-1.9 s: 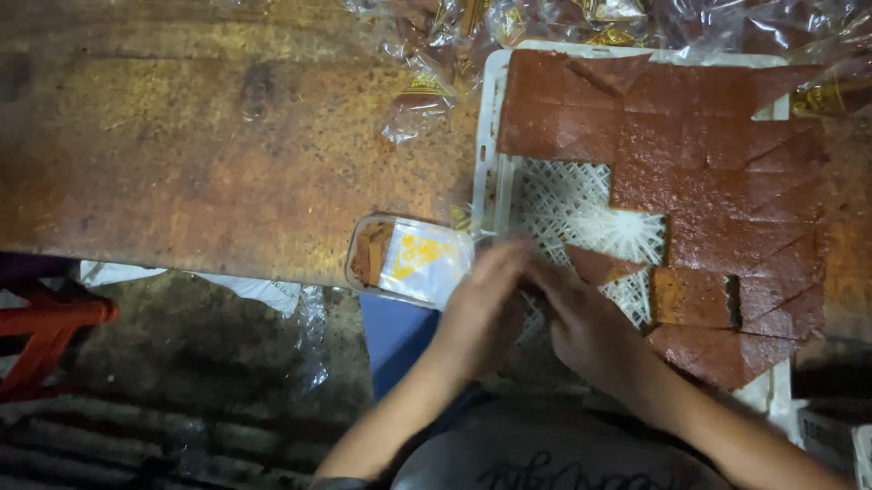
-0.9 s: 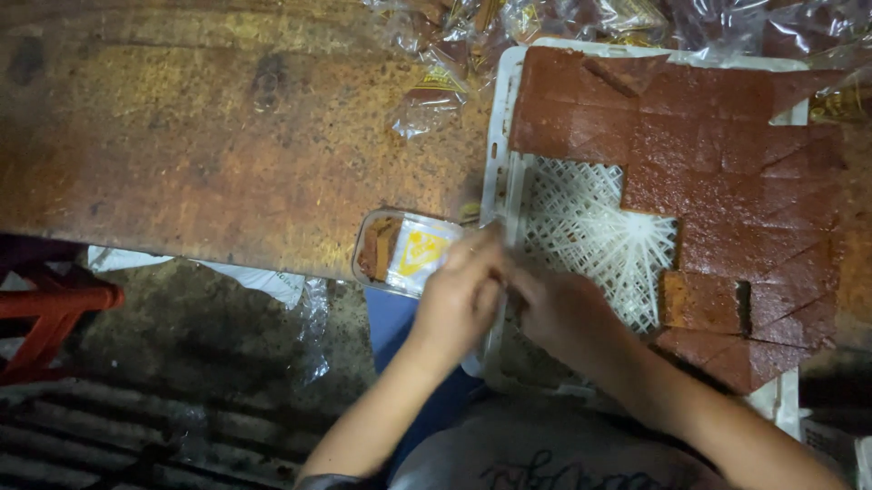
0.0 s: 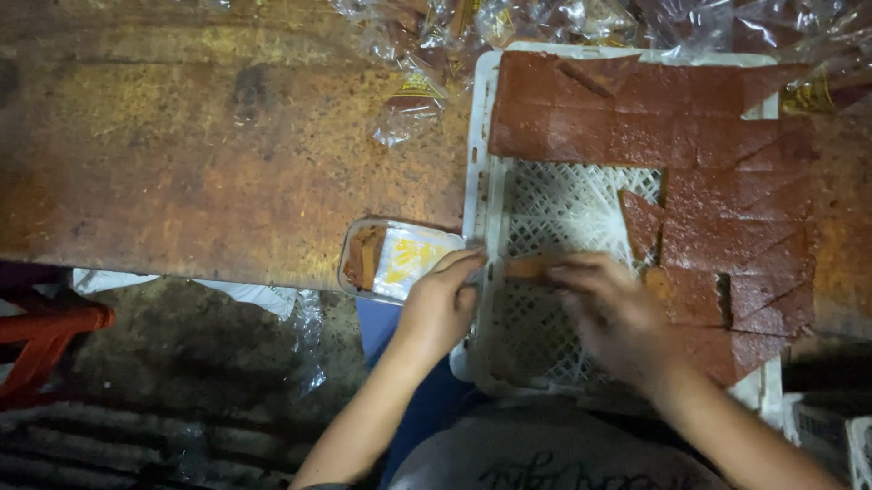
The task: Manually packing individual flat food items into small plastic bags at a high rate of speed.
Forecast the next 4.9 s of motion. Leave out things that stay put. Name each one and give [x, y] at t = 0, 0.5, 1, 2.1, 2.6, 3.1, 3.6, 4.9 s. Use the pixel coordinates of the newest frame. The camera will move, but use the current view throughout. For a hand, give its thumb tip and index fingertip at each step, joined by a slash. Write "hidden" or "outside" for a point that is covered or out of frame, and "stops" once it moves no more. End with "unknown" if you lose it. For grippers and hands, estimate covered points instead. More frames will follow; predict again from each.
brown triangular cake slice: [534, 268] [636, 122] hidden hidden hidden hidden hidden hidden
brown triangular cake slice: [640, 222] [640, 222] [517, 255] hidden hidden hidden hidden hidden
brown triangular cake slice: [518, 133] [518, 133] [518, 133] [548, 203] [540, 240] hidden hidden hidden
brown triangular cake slice: hidden hidden hidden hidden hidden [501, 253] [521, 222] hidden
brown triangular cake slice: [578, 137] [578, 137] [578, 137] [578, 137] [578, 137] [578, 137] [578, 137] [527, 230]
clear plastic bag with yellow label: [480, 265] [639, 125] hidden hidden hidden hidden hidden hidden
clear plastic bag with yellow label: hidden hidden hidden [414, 260] [537, 259] hidden hidden hidden
clear plastic bag with yellow label: hidden hidden hidden hidden hidden [415, 256] [506, 237] hidden
left hand: [471, 287]/[485, 258] [445, 298]/[460, 276] [449, 283]/[463, 256] [448, 284]/[460, 266] [515, 306]/[523, 284] [435, 285]/[438, 277] [479, 290]/[482, 272] [437, 300]/[444, 287]
right hand: [565, 288]/[556, 269] [616, 227]/[620, 205] [539, 279]/[519, 242] [566, 220]/[574, 205] [554, 264]/[556, 250] [489, 279]/[491, 234] [516, 227]/[515, 183] [554, 223]/[544, 181]

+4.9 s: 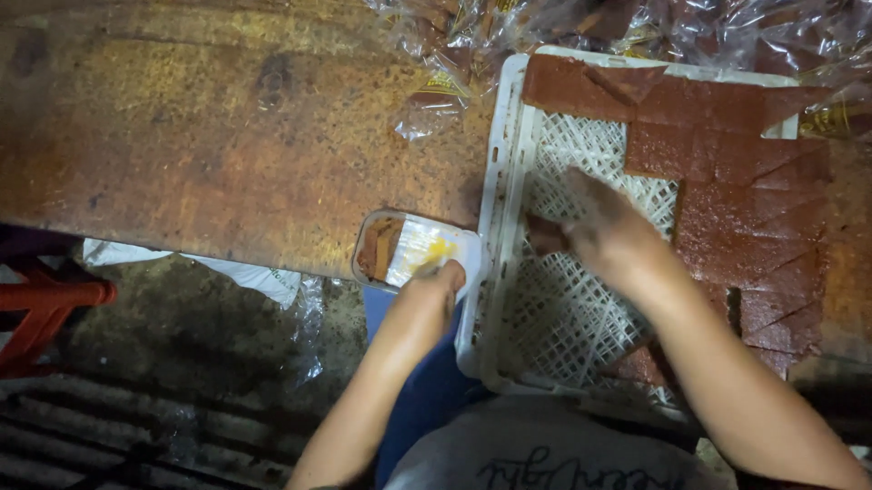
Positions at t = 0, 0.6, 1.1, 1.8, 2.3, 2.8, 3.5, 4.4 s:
brown triangular cake slice: [548, 234] [515, 271] hidden hidden hidden hidden hidden hidden
brown triangular cake slice: [635, 365] [635, 365] [647, 366] [566, 304] [693, 264] hidden hidden hidden
brown triangular cake slice: [696, 307] [696, 307] [696, 307] [696, 307] [696, 307] [600, 274] [616, 289] hidden
clear plastic bag with yellow label: [436, 252] [466, 229] hidden hidden hidden hidden hidden hidden
clear plastic bag with yellow label: hidden hidden [437, 251] [516, 242] [690, 272] hidden hidden hidden
clear plastic bag with yellow label: hidden hidden hidden hidden hidden [428, 252] [522, 250] [526, 245]
left hand: [455, 296]/[463, 284] [495, 283]/[510, 245] [445, 302]/[450, 298] [533, 302]/[558, 277] [464, 294]/[457, 289] [449, 286]/[456, 280] [481, 288]/[508, 252] [458, 278]/[460, 278]
right hand: [580, 227]/[573, 185] [526, 287]/[513, 262] [632, 366]/[628, 318] [564, 323]/[552, 291] [673, 307]/[731, 276] [596, 304]/[595, 283] [582, 301]/[582, 271] [544, 308]/[537, 281]

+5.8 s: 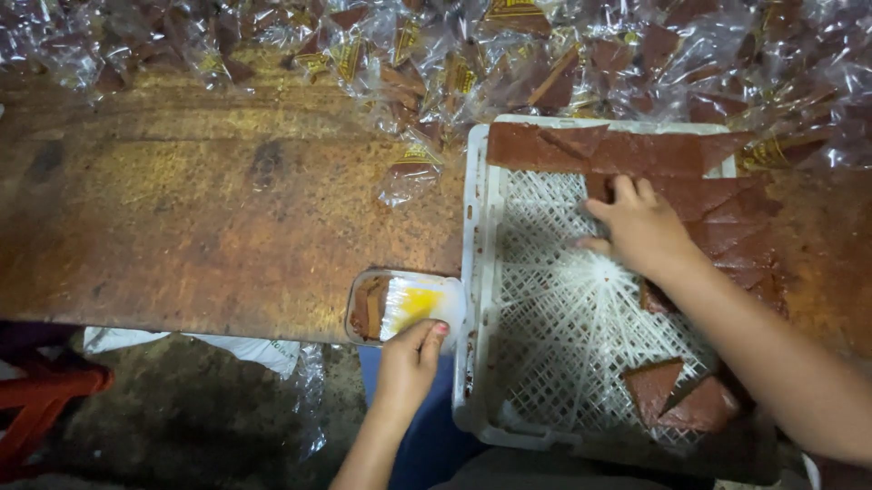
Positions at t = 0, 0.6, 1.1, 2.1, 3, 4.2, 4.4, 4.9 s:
brown triangular cake slice: [606, 191] [529, 322] hidden hidden hidden hidden hidden hidden
brown triangular cake slice: hidden [602, 245] [600, 234] [497, 301] hidden hidden hidden hidden
brown triangular cake slice: hidden [672, 284] [672, 284] [672, 284] [664, 290] [580, 250] hidden hidden
brown triangular cake slice: hidden hidden hidden hidden hidden [593, 319] [593, 319] [510, 311]
clear plastic bag with yellow label: hidden hidden [420, 300] [501, 286] hidden hidden hidden hidden
clear plastic bag with yellow label: hidden hidden hidden hidden [421, 300] [583, 251] hidden hidden
left hand: [442, 329]/[446, 330] [511, 329]/[523, 290] [440, 346]/[438, 344] [523, 359]/[543, 327] [453, 332]/[442, 338] [473, 326]/[479, 306] [444, 340]/[448, 332] [488, 329]/[500, 282]
right hand: [575, 237]/[584, 212] [554, 346]/[527, 314] [557, 270]/[560, 248] [542, 326]/[526, 308] [683, 318]/[638, 274] [623, 279]/[598, 273] [623, 304]/[601, 257] [558, 328]/[525, 310]

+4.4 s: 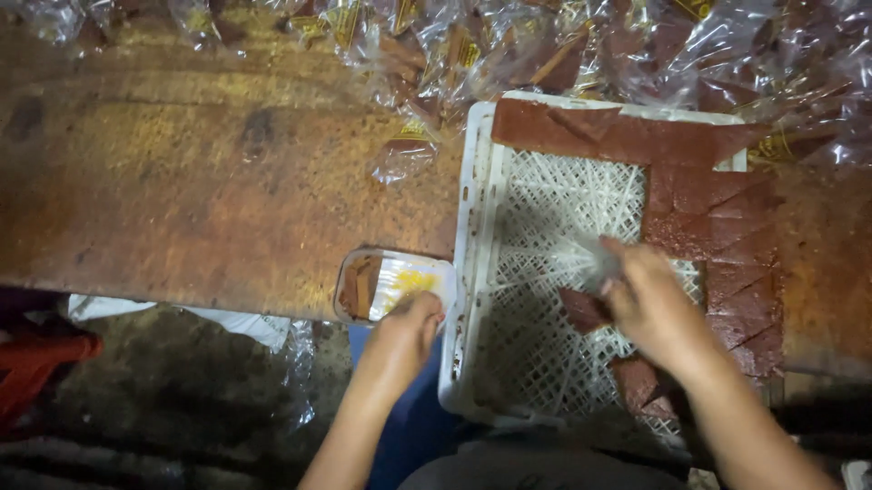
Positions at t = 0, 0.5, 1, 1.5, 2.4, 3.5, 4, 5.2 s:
brown triangular cake slice: [585, 309] [500, 296] hidden hidden hidden hidden hidden hidden
brown triangular cake slice: [673, 231] [673, 231] [653, 225] [618, 271] hidden hidden hidden hidden
brown triangular cake slice: hidden hidden hidden hidden [571, 293] [580, 131] hidden hidden
brown triangular cake slice: hidden hidden hidden hidden hidden hidden [661, 187] [535, 275]
clear plastic bag with yellow label: hidden hidden hidden hidden [410, 284] [581, 135] hidden hidden
clear plastic bag with yellow label: hidden hidden hidden hidden hidden hidden [408, 281] [537, 290]
left hand: [432, 322]/[436, 315] [477, 313]/[493, 266] [433, 316]/[435, 303] [432, 310]/[441, 293] [411, 344]/[438, 319] [433, 320]/[442, 296] [432, 314]/[437, 309] [550, 369]/[575, 346]
right hand: [615, 294]/[597, 245] [548, 316]/[516, 296] [653, 269]/[612, 225] [655, 285]/[659, 258] [622, 246]/[624, 196] [620, 245]/[577, 196] [688, 201]/[683, 183] [579, 307]/[578, 294]

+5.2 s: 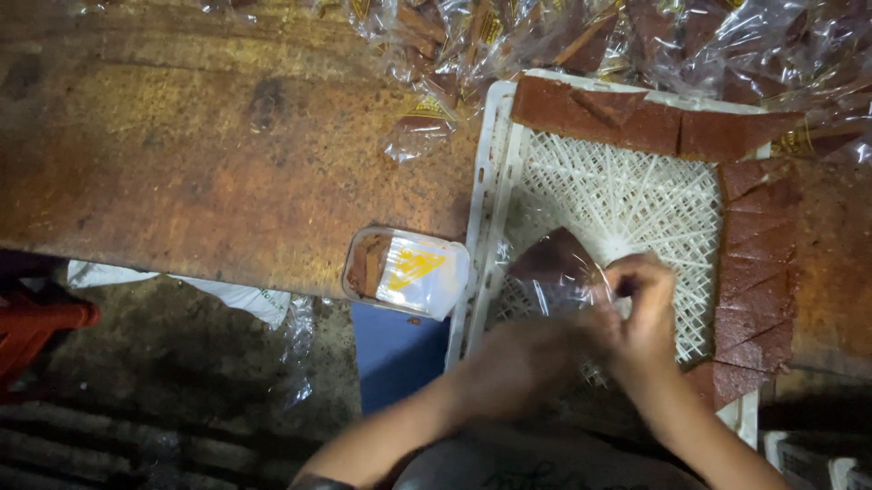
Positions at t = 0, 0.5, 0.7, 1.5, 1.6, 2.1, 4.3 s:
brown triangular cake slice: hidden [585, 280] [584, 312] hidden hidden hidden hidden
brown triangular cake slice: [645, 368] [645, 368] [645, 368] [645, 368] [639, 369] [619, 275] hidden
left hand: [570, 355]/[597, 333] [456, 301]/[448, 304] [448, 293]/[461, 277] [439, 312]/[455, 292] [460, 301]/[453, 302] [477, 300]/[492, 282] [409, 276]/[412, 238]
right hand: [599, 296]/[600, 283] [604, 285]/[619, 215] [569, 333]/[564, 294] [695, 397]/[647, 324] [694, 427]/[618, 359] [621, 303]/[624, 282] unknown

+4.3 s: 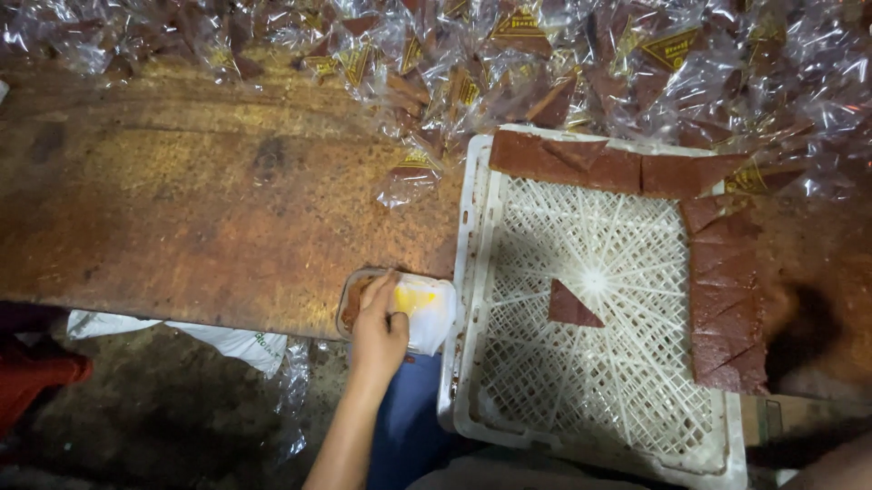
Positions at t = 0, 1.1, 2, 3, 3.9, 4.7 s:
brown triangular cake slice: [571, 308] [562, 310] [542, 324] hidden hidden hidden
brown cake slab section: [719, 252] [719, 252] [719, 252] [719, 252] [699, 258] [645, 249]
left hand: [399, 317]/[401, 280] [433, 334]/[429, 328] [434, 334]/[453, 314] [506, 371]/[516, 353] [499, 364]/[509, 352] [428, 333]/[437, 330]

